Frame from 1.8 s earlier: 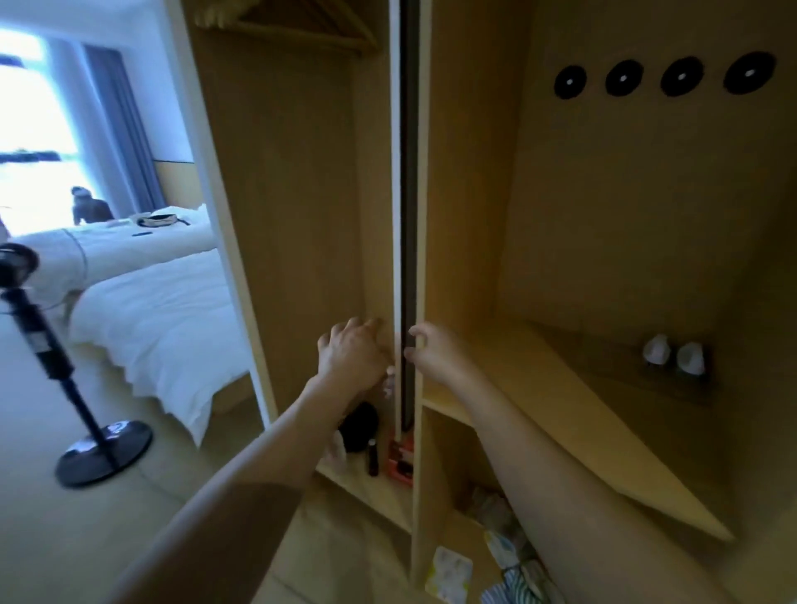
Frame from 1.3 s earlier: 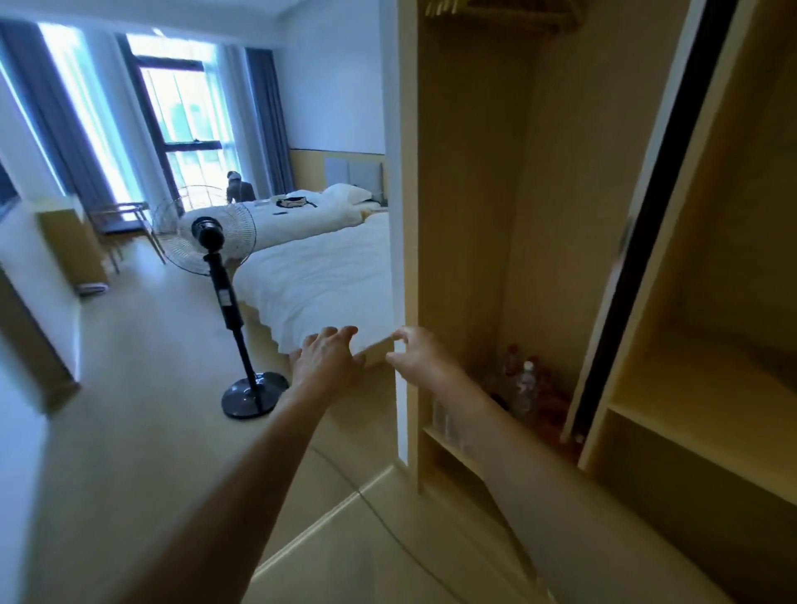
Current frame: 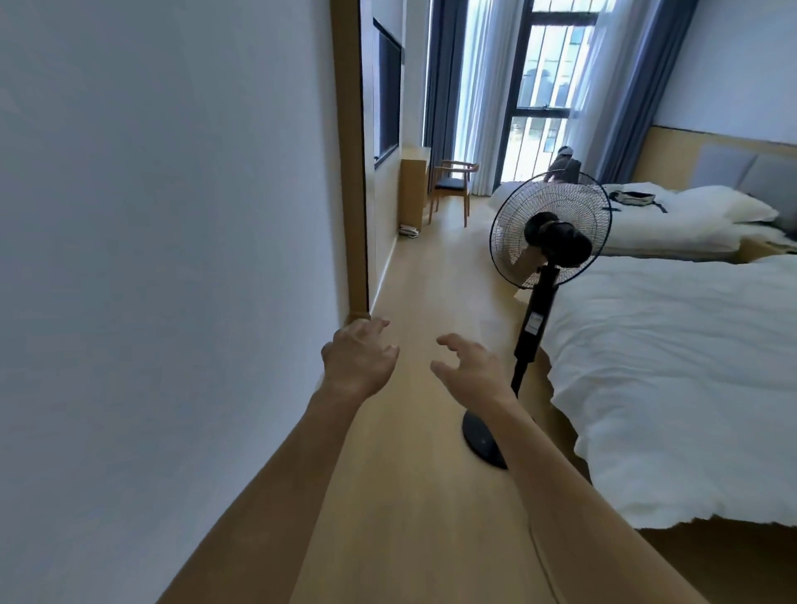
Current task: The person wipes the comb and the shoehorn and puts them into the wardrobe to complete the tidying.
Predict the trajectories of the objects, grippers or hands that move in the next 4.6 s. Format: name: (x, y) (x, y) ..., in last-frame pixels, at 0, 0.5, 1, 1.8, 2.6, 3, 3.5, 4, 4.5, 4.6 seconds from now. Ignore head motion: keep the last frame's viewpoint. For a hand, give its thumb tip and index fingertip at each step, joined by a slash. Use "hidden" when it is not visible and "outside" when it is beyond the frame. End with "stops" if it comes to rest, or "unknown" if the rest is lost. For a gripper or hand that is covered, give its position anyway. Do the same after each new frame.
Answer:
left hand: (395, 341)/(387, 317) (386, 266)/(384, 254) (399, 221)/(396, 213) (425, 187)/(424, 181) (446, 171)/(447, 168) (462, 162)/(462, 160) (495, 158)/(497, 155) (523, 163)/(528, 162) (567, 160)/(572, 158) (575, 161)/(579, 160)
right hand: (432, 360)/(437, 339) (414, 283)/(422, 272) (414, 230)/(419, 224) (431, 191)/(436, 189) (453, 176)/(458, 174) (468, 166)/(473, 164) (499, 160)/(506, 159) (525, 166)/(534, 166) (568, 165)/(576, 165) (576, 167)/(584, 167)

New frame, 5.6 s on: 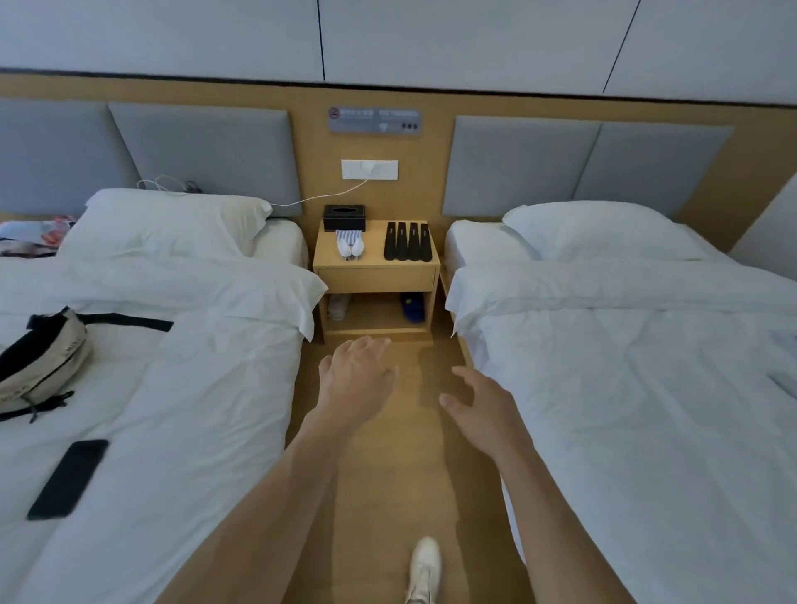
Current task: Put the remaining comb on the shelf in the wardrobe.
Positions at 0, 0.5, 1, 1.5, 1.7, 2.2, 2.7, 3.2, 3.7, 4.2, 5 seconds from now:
white scrub brush with loop handle: (344, 248) (344, 248) (344, 248) (344, 248) (344, 248) (344, 246) (338, 242) (289, 189) (244, 165) (163, 185) outside
white scrub brush with loop handle: (357, 248) (357, 248) (357, 248) (357, 248) (357, 248) (356, 246) (356, 243) (306, 183) (259, 165) (168, 190) outside
left hand: (392, 363)/(385, 334) (365, 244)/(356, 230) (353, 211)/(348, 204) (336, 198)/(333, 193) (333, 206)/(329, 205) (339, 230)/(338, 236) (335, 227)/(334, 232) (289, 181)/(287, 184) (246, 157)/(243, 161) (173, 173)/(168, 174) outside
right hand: (443, 392)/(452, 362) (391, 249)/(396, 235) (378, 208)/(383, 200) (360, 194)/(366, 192) (356, 203)/(361, 203) (355, 235)/(362, 242) (354, 234)/(354, 240) (307, 177)/(304, 175) (260, 157)/(256, 156) (173, 175)/(165, 178) outside

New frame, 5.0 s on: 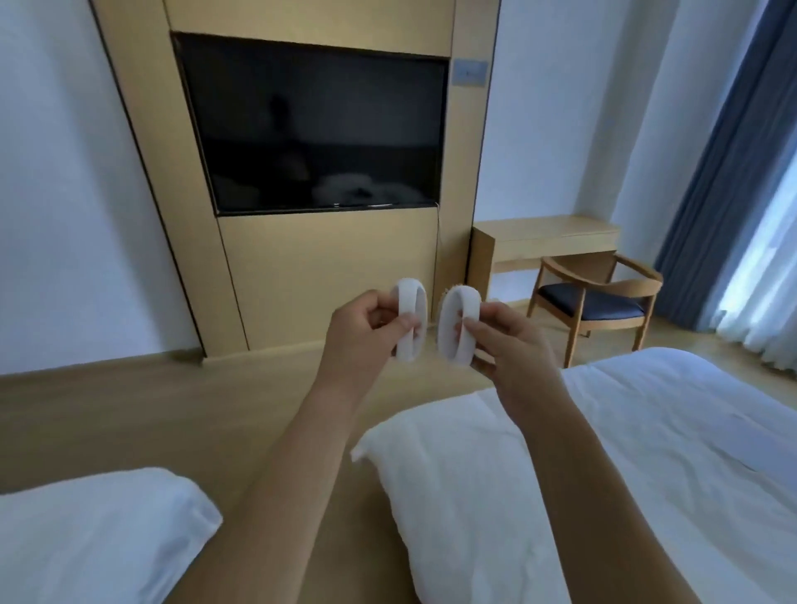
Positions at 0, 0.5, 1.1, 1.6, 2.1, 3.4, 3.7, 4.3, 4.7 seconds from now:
white scrub brush with loop handle: (410, 320) (283, 265) (207, 208) (180, 207) (137, 186) outside outside outside outside
white scrub brush with loop handle: (458, 325) (324, 261) (240, 210) (201, 207) (160, 185) outside outside outside outside
left hand: (412, 317)/(408, 311) (286, 256)/(283, 253) (206, 198)/(204, 195) (180, 196)/(178, 192) (142, 175)/(138, 172) outside outside outside outside
right hand: (467, 322)/(460, 313) (327, 254)/(320, 251) (240, 204)/(236, 201) (203, 199)/(200, 196) (162, 180)/(158, 177) outside outside outside outside

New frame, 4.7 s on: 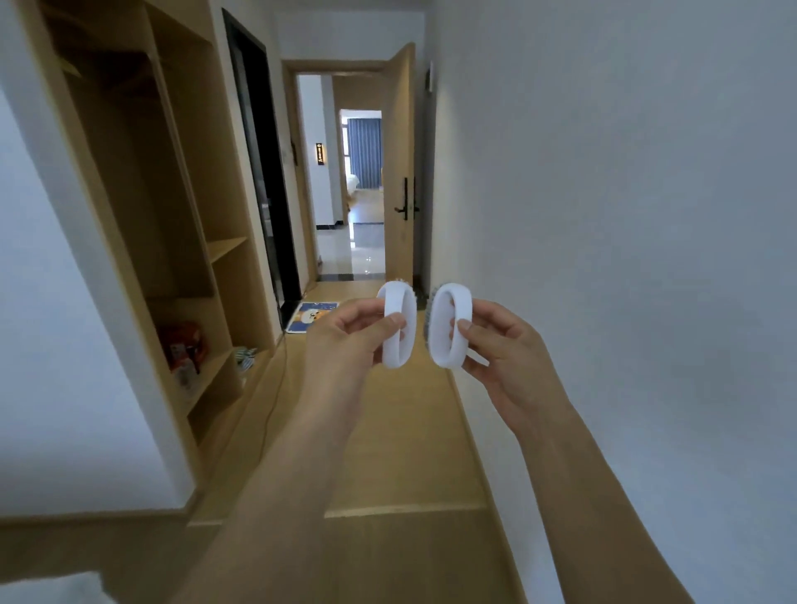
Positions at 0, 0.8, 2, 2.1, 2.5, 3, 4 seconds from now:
white scrub brush with loop handle: (397, 324) (366, 233) (279, 195) (274, 197) (248, 191) (209, 196) (167, 224)
white scrub brush with loop handle: (448, 325) (391, 230) (296, 195) (289, 196) (262, 190) (226, 192) (175, 217)
left hand: (397, 315)/(393, 300) (368, 221)/(363, 216) (283, 185)/(280, 182) (277, 187)/(274, 185) (252, 184)/(247, 180) (215, 189)/(208, 184) (167, 209)/(170, 210)
right hand: (460, 324)/(453, 304) (395, 225)/(393, 217) (300, 190)/(297, 188) (294, 191)/(291, 189) (265, 186)/(263, 184) (229, 188)/(226, 187) (173, 208)/(172, 210)

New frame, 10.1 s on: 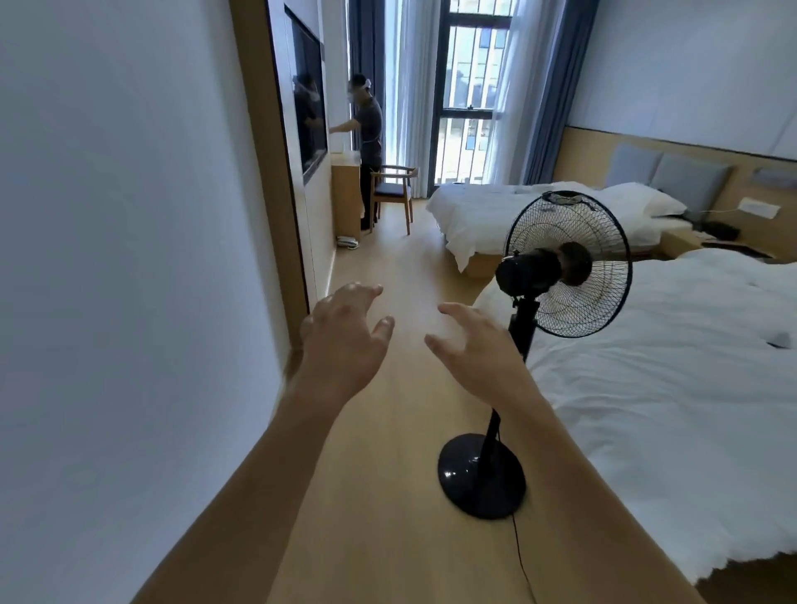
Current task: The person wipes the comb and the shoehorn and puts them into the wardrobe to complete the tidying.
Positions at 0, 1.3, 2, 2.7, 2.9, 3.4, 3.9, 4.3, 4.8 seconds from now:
left hand: (388, 313)/(381, 283) (392, 183)/(390, 174) (412, 166)/(414, 160) (451, 152)/(452, 147) (466, 155)/(468, 150) (503, 151)/(509, 147) (536, 160)/(542, 156) (570, 158)/(575, 155) (611, 166)/(617, 162)
right hand: (426, 333)/(438, 303) (404, 192)/(411, 186) (420, 175)/(429, 172) (457, 164)/(464, 162) (471, 165)/(479, 164) (506, 161)/(516, 161) (539, 168)/(549, 168) (574, 166)/(584, 166) (614, 168)/(624, 168)

